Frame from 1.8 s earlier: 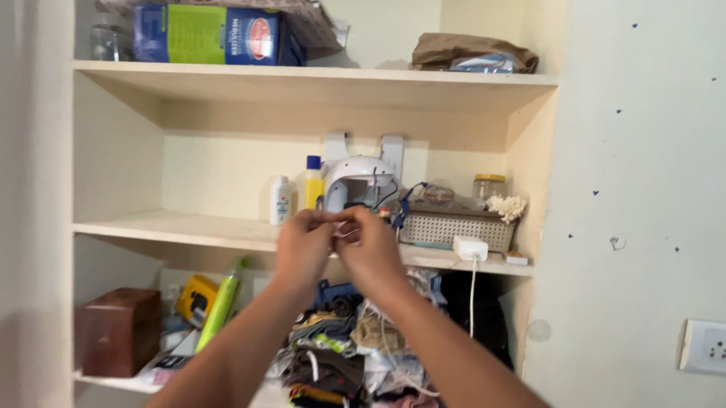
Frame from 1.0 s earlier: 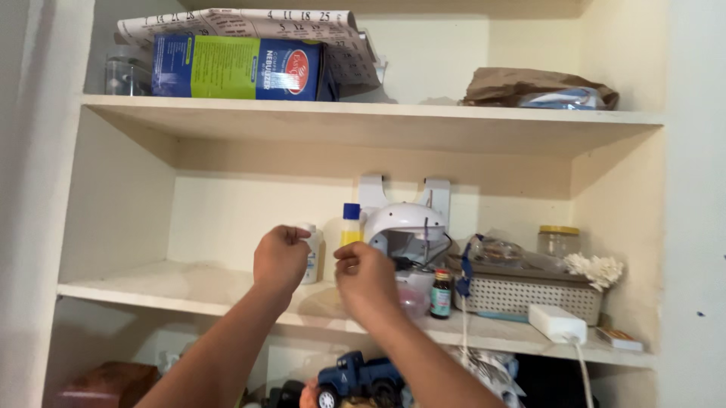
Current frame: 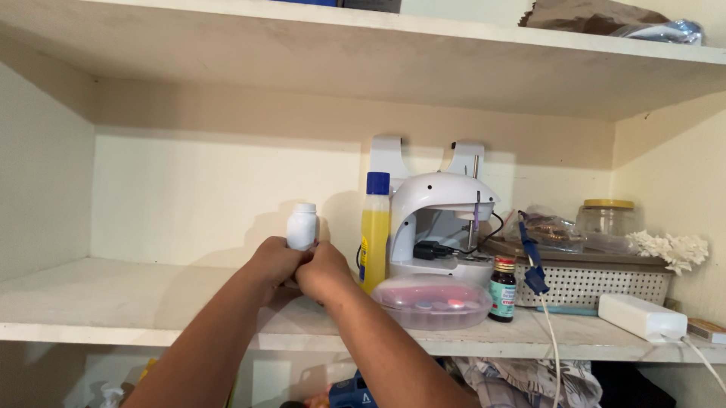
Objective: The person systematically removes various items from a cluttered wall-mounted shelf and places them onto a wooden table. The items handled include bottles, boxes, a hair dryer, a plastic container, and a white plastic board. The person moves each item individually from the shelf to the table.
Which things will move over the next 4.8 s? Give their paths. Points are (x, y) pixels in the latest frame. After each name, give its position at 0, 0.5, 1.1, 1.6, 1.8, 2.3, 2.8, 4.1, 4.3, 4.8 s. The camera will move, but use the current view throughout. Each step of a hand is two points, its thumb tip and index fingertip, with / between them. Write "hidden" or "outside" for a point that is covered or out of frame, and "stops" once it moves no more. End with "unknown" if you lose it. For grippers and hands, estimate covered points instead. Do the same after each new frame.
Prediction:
white powder bottle: (302, 235) (288, 220) (324, 244) (329, 209) (354, 187) outside outside outside outside outside
yellow bottle with blue cap: (375, 235) (375, 235) (363, 213) (382, 209) (419, 190) outside hidden outside outside outside
left hand: (317, 250)/(313, 260) (308, 231)/(303, 242) (338, 253)/(332, 258) (348, 214)/(331, 227) (379, 196)/(356, 205) outside outside outside outside outside
right hand: (293, 272)/(311, 253) (304, 252)/(311, 230) (346, 253)/(380, 227) (363, 228)/(382, 211) (399, 213)/(416, 196) outside unknown

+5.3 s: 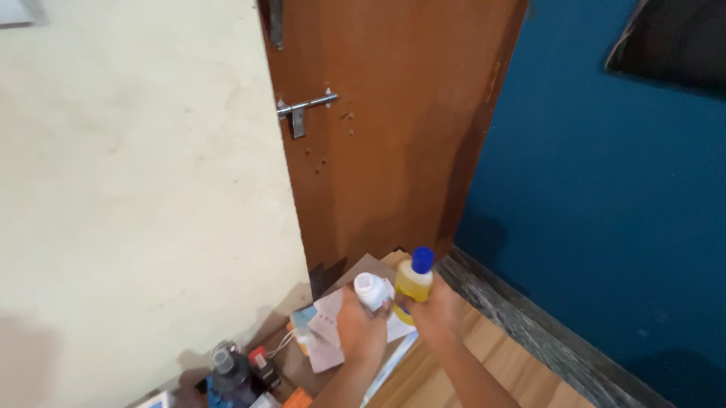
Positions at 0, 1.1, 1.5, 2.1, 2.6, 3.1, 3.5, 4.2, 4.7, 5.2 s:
white powder bottle: (372, 292) (411, 242) (405, 242) (396, 245) (396, 245) (396, 245) (396, 245) hidden hidden hidden
yellow bottle with blue cap: (413, 286) (437, 255) (429, 256) (416, 253) stops
left hand: (386, 304)/(363, 284) (409, 257)/(400, 241) (405, 256)/(396, 232) (385, 269)/(374, 240) (318, 285)/(322, 270) unknown
right hand: (400, 297)/(411, 274) (425, 279)/(432, 259) (421, 283)/(428, 265) (422, 308)/(437, 284) (339, 287)/(340, 281) unknown

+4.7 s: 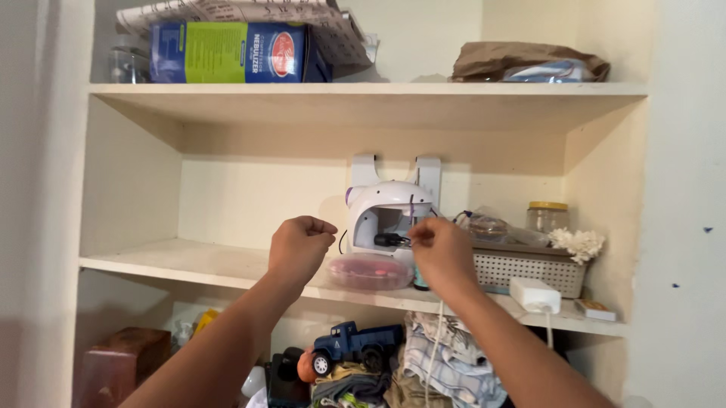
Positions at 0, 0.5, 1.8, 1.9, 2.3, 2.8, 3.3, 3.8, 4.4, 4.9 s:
white and purple mini sewing machine: (389, 222) (389, 222) (348, 208) (337, 201) (279, 191) (239, 196) (240, 222) outside hidden hidden
left hand: (327, 239)/(332, 234) (359, 231)/(332, 204) (336, 216)/(328, 211) (324, 209)/(318, 203) (265, 201)/(254, 195) (224, 208)/(214, 203) (224, 238)/(212, 229) outside unknown
right hand: (416, 242)/(413, 235) (398, 226)/(430, 192) (361, 196)/(378, 166) (351, 191)/(369, 158) (295, 179)/(318, 146) (261, 181)/(286, 148) (278, 199)/(320, 147) outside unknown

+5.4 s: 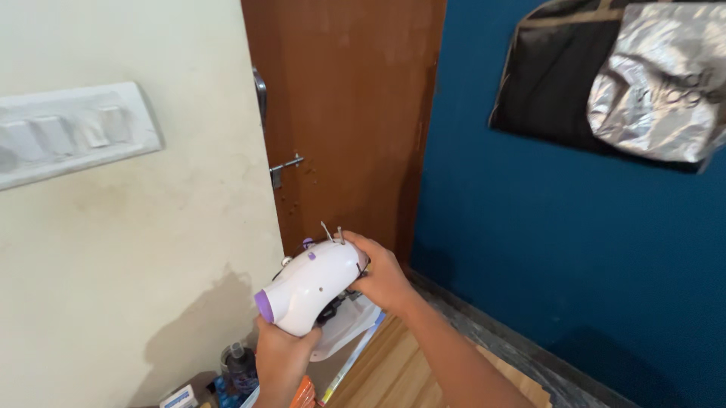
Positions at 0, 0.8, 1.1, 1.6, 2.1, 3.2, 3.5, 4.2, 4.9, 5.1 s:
white and purple mini sewing machine: (320, 295) (296, 321) (292, 324) (298, 313) (303, 305) stops
left hand: (317, 327)/(279, 309) (306, 338)/(260, 328) (295, 328)/(254, 327) (290, 313)/(281, 287) (114, 358)/(101, 326) unknown
right hand: (340, 285)/(340, 232) (319, 304)/(317, 272) (323, 310)/(307, 276) (314, 296)/(309, 266) (151, 348)/(136, 316) unknown

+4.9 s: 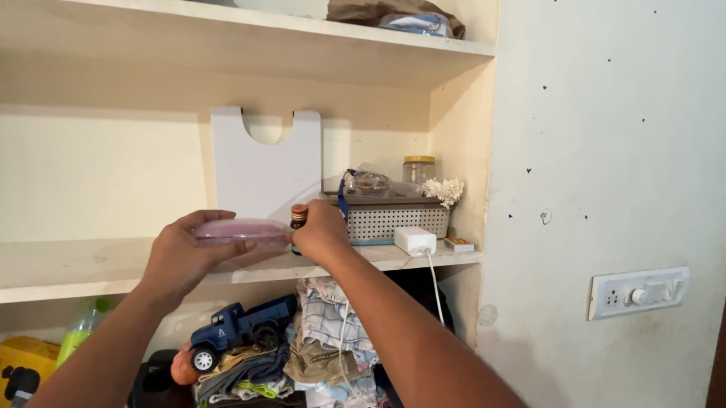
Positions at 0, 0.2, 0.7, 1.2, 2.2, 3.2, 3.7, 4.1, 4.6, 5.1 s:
pink translucent plastic container: (242, 235) (231, 230) (214, 229) (271, 251) outside outside outside outside outside outside
small dark medicine bottle: (298, 228) (295, 224) (297, 221) (362, 244) outside outside outside outside outside outside
left hand: (246, 246)/(231, 223) (236, 240)/(216, 221) (211, 239)/(188, 213) (273, 262)/(244, 229) outside outside outside outside outside outside
right hand: (290, 237)/(303, 219) (279, 226)/(293, 215) (279, 224)/(290, 205) (345, 248)/(350, 229) outside outside outside outside outside outside

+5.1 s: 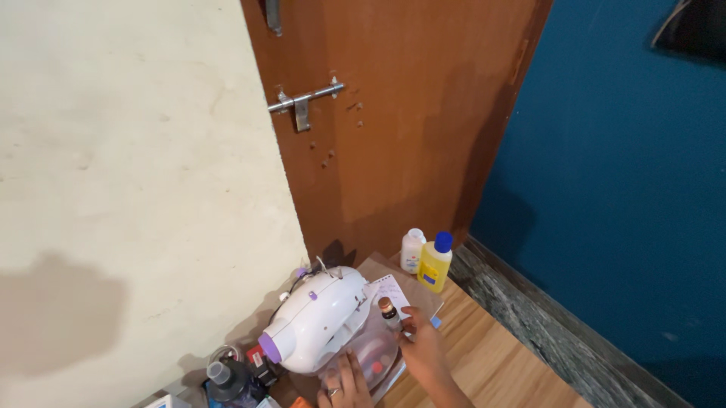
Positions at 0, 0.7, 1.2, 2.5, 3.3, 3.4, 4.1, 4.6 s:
pink translucent plastic container: (369, 357) (365, 355) (358, 361) (355, 371) (355, 371) (355, 371) hidden hidden
small dark medicine bottle: (389, 314) (375, 313) (381, 312) (370, 322) (370, 322) (370, 322) hidden hidden
left hand: (351, 368)/(345, 349) (359, 368)/(348, 352) (358, 366)/(343, 355) outside unknown
right hand: (401, 335)/(404, 311) (386, 321)/(393, 310) (377, 316)/(382, 305) outside unknown

